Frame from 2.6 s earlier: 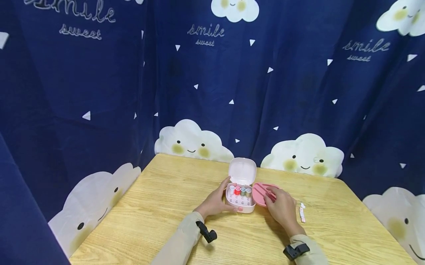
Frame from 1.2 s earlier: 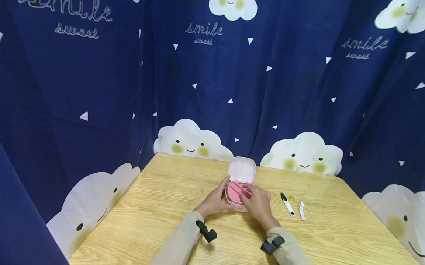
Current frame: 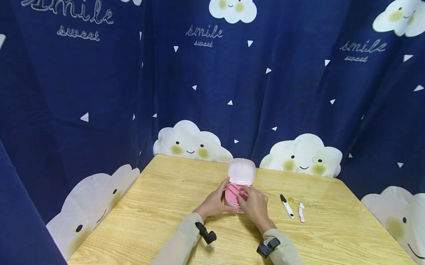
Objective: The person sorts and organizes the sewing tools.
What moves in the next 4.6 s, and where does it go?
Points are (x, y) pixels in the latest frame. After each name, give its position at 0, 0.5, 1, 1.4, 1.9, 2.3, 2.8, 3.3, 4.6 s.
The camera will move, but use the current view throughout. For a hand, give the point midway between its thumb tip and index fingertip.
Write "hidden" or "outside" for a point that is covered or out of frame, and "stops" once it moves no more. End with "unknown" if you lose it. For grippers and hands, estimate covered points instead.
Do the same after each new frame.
right hand: (241, 193) (240, 193) (241, 193) (252, 189) (266, 190) (278, 193) (284, 198) (287, 204) (287, 203)

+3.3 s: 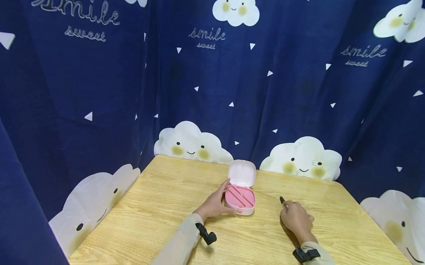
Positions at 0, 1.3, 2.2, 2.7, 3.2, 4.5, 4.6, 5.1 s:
right hand: (287, 206) (286, 205) (294, 204) (297, 207) (300, 209) (293, 205) (291, 204) (281, 198)

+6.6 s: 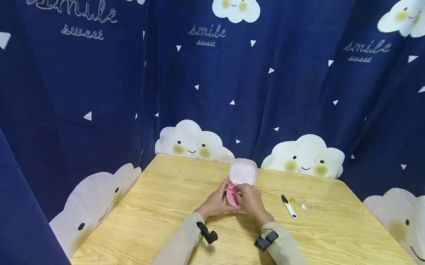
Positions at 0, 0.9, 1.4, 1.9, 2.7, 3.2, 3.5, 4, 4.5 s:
right hand: (235, 191) (233, 193) (232, 192) (232, 191) (246, 187) (253, 185) (256, 184) (267, 184) (282, 186)

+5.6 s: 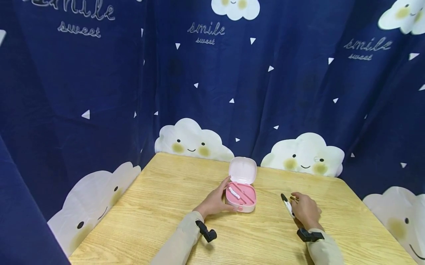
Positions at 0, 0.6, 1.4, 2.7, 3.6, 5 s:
small gold thimble: hidden hidden (295, 195) (280, 189) (268, 190) (249, 194)
right hand: (294, 197) (293, 197) (296, 193) (281, 187) (269, 189) (250, 195)

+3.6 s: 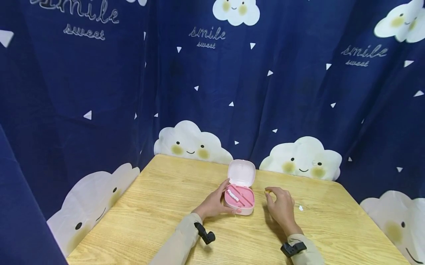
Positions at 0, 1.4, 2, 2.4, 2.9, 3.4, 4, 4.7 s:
small gold thimble: (267, 192) (248, 196) (239, 201) stops
right hand: (268, 191) (248, 197) (242, 201) stops

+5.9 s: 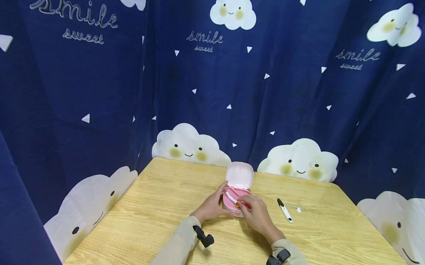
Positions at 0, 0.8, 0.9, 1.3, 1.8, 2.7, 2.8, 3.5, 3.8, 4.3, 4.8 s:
black and white thread snips: (285, 211) (285, 211) (285, 211) (285, 211) (285, 211) (285, 211) (285, 211) (282, 205) (282, 205) (281, 204) (281, 201)
right hand: (240, 202) (251, 195) (253, 195) (262, 192) (276, 191) (282, 199) (282, 200) (284, 206) (283, 206) (283, 206) (283, 202)

